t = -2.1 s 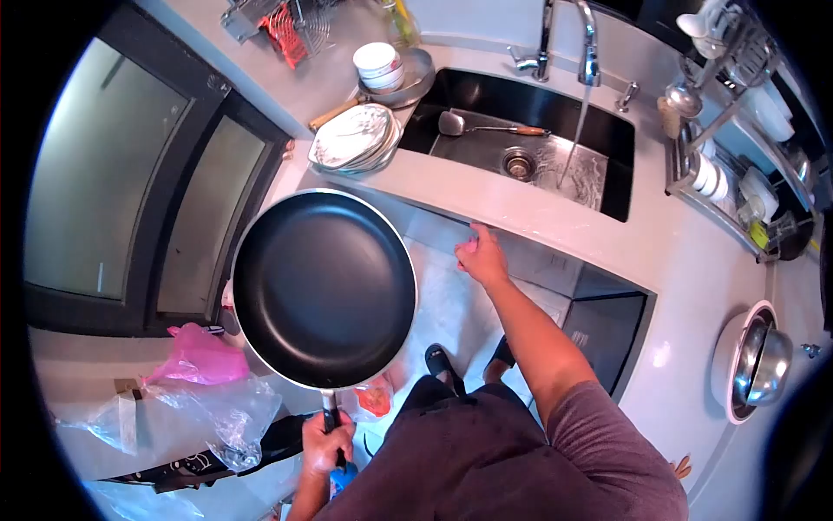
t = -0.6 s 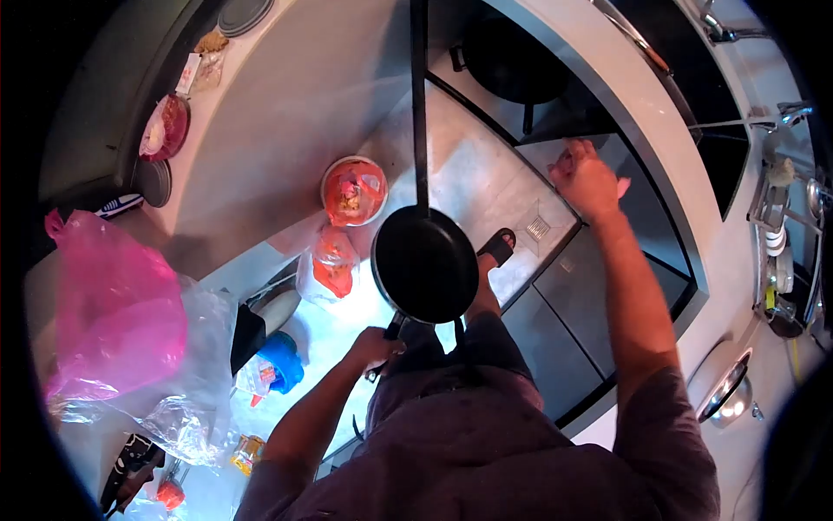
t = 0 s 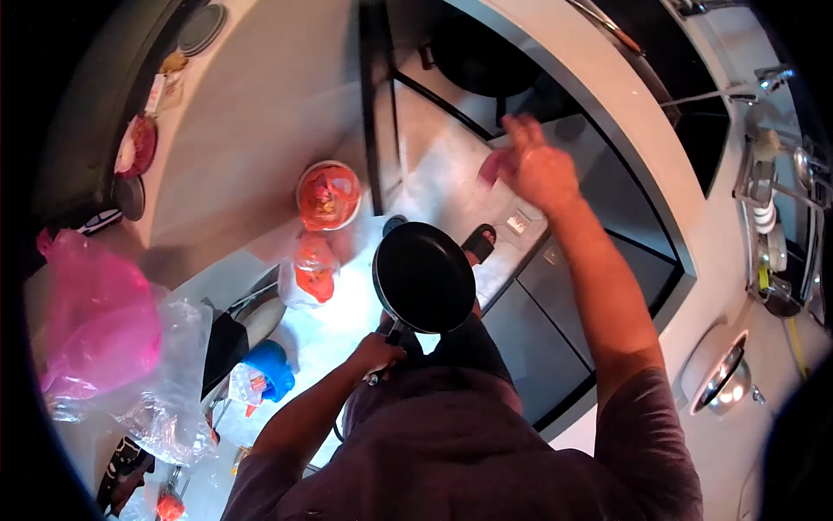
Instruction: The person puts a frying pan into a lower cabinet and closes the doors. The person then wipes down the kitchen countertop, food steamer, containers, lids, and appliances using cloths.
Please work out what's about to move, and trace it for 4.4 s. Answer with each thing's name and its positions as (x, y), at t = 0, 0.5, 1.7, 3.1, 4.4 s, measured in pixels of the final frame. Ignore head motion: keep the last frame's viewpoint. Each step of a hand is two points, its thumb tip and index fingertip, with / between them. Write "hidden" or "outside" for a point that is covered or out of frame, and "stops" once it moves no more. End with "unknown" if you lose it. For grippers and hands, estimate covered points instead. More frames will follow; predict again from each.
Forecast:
black frying pan with silver rim: (424, 277) (433, 238) (479, 80) hidden hidden
pink cloth: (498, 165) (510, 208) hidden hidden (601, 301)
grey cabinet door: (376, 111) (376, 111) (376, 111) (376, 111) (457, 60)
grey cabinet door: (562, 141) (533, 202) (573, 289) (588, 285) (611, 227)
left hand: (405, 353)/(391, 363) (419, 313)/(419, 309) (452, 131)/(442, 130) unknown
right hand: (504, 164)/(509, 119) (514, 220)/(531, 179) (542, 379)/(556, 369) unknown

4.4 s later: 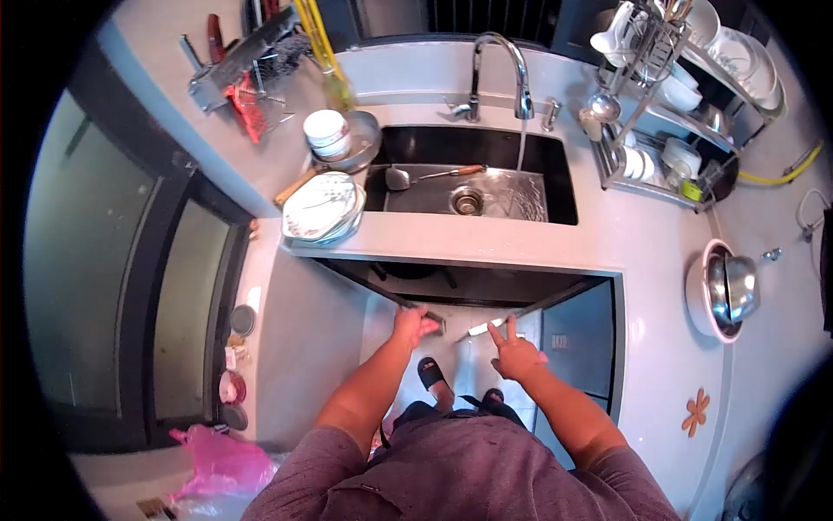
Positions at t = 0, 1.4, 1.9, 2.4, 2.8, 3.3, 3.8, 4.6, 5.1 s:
pink cloth: (539, 357) (605, 338) (581, 340) (581, 323) (584, 373) outside outside outside outside
black wok with red-brown handle: hidden outside outside outside outside outside outside outside (664, 508)
left hand: (424, 308)/(418, 303) (499, 281)/(497, 272) (592, 340)/(601, 326) (592, 309)/(589, 310) (597, 358)/(593, 349) outside/(646, 508) outside outside outside
right hand: (495, 365)/(492, 326) (623, 322)/(608, 323) (602, 385)/(616, 379) (684, 404)/(698, 410) (696, 415)/(705, 423) outside outside outside outside

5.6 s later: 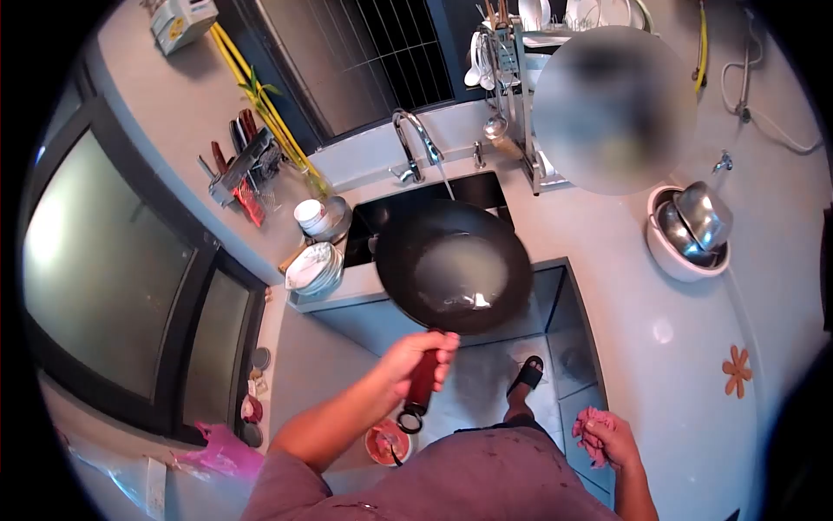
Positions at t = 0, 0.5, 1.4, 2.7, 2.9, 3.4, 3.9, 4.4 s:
pink cloth: (592, 435) (585, 285) (582, 279) (571, 282) (572, 281) (570, 249) (565, 292) (536, 289)
black wok with red-brown handle: (453, 266) (409, 178) (409, 197) (446, 191) (452, 193) (457, 203) (470, 208) (470, 208)
left hand: (453, 338)/(454, 340) (404, 224)/(405, 230) (398, 241)/(398, 243) (434, 231)/(438, 235) (442, 232)/(447, 235) (443, 245)/(436, 252) (430, 242)/(423, 238) (530, 282)/(557, 296)
right hand: (588, 423)/(583, 420) (579, 276)/(576, 276) (579, 267)/(577, 271) (568, 268)/(569, 273) (571, 266)/(572, 272) (583, 240)/(582, 234) (586, 276)/(567, 284) (512, 306)/(548, 281)

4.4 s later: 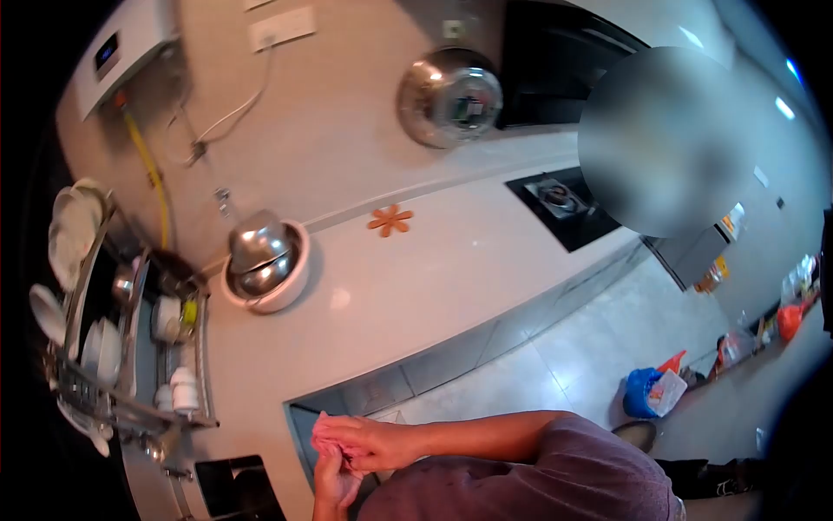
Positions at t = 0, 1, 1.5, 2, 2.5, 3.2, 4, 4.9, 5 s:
pink cloth: (332, 440) (614, 282) (657, 242) (701, 239) (690, 200) (679, 185) (678, 162) (688, 163) (690, 166)
left hand: (327, 447)/(332, 418) (611, 264)/(613, 273) (648, 234)/(650, 241) (694, 226)/(694, 230) (680, 190)/(681, 192) (661, 164)/(660, 165) (675, 159)/(673, 157) (684, 161)/(682, 160) (684, 164)/(683, 163)
right hand: (354, 462)/(324, 430) (625, 282)/(623, 280) (678, 245)/(675, 245) (713, 244)/(711, 244) (703, 205)/(699, 205) (680, 184)/(678, 187) (684, 163)/(682, 161) (685, 154)/(685, 154) (686, 155)/(686, 153)

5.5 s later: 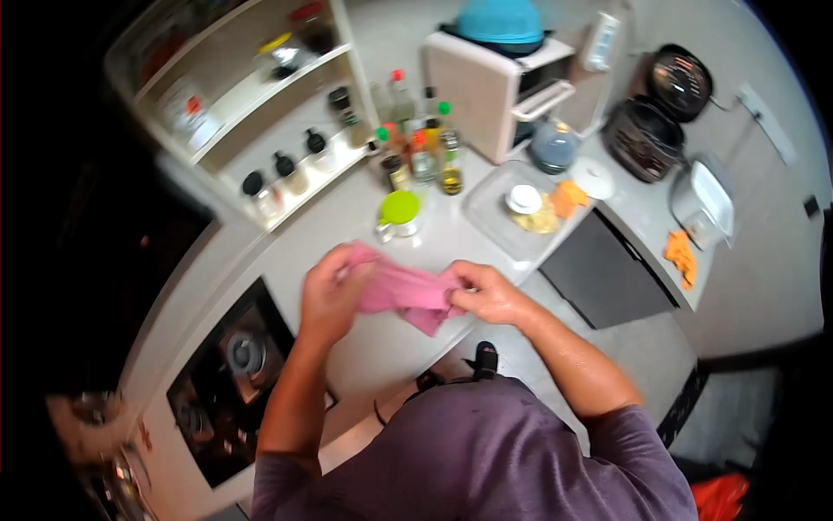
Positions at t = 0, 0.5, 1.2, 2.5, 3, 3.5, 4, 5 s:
pink cloth: (406, 290) (550, 317) (723, 314) (686, 255) (701, 267) (712, 235) (720, 228) (723, 229)
orange cloth: (681, 258) (681, 258) (688, 256) (634, 220) (636, 220) (637, 218) (641, 219) (645, 218)
left hand: (369, 267)/(372, 257) (502, 221)/(502, 219) (694, 269)/(701, 259) (646, 217)/(651, 216) (646, 217)/(652, 216) (648, 217)/(650, 215) (652, 220)/(650, 216) (657, 219)/(649, 216)
right hand: (448, 297)/(441, 289) (561, 300)/(542, 287) (718, 291)/(720, 288) (676, 260)/(687, 249) (704, 264)/(713, 262) (713, 232)/(723, 228) (722, 231)/(723, 223) (723, 229)/(722, 223)

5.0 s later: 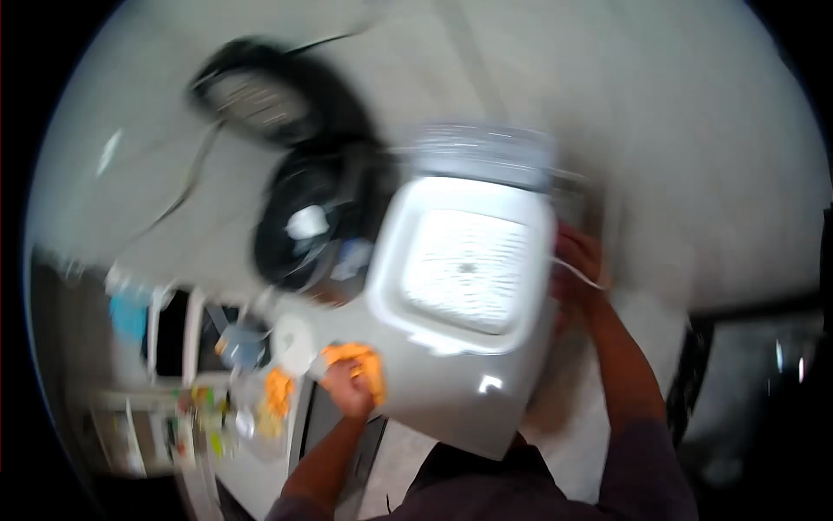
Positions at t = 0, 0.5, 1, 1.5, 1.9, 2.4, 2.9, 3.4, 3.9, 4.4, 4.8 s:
pink cloth: (564, 250) (563, 290) (558, 211) (553, 211) (562, 238) (563, 210) (573, 245) (570, 210) (569, 210) (567, 265) (565, 264)
orange cloth: (357, 369) (350, 371) (386, 387) stops
left hand: (360, 373)/(358, 365) (360, 383)/(354, 371) (449, 415)/(417, 408) (437, 400)/(415, 401) stops
right hand: (560, 252)/(557, 234) (566, 258)/(561, 240) (562, 232)/(552, 206) (566, 224)/(557, 202) (574, 237)/(564, 224) (567, 209)/(567, 198) (573, 217)/(570, 212) (571, 215)/(569, 211) (573, 220)/(571, 217) (573, 237)/(568, 232) (571, 241)/(569, 239)

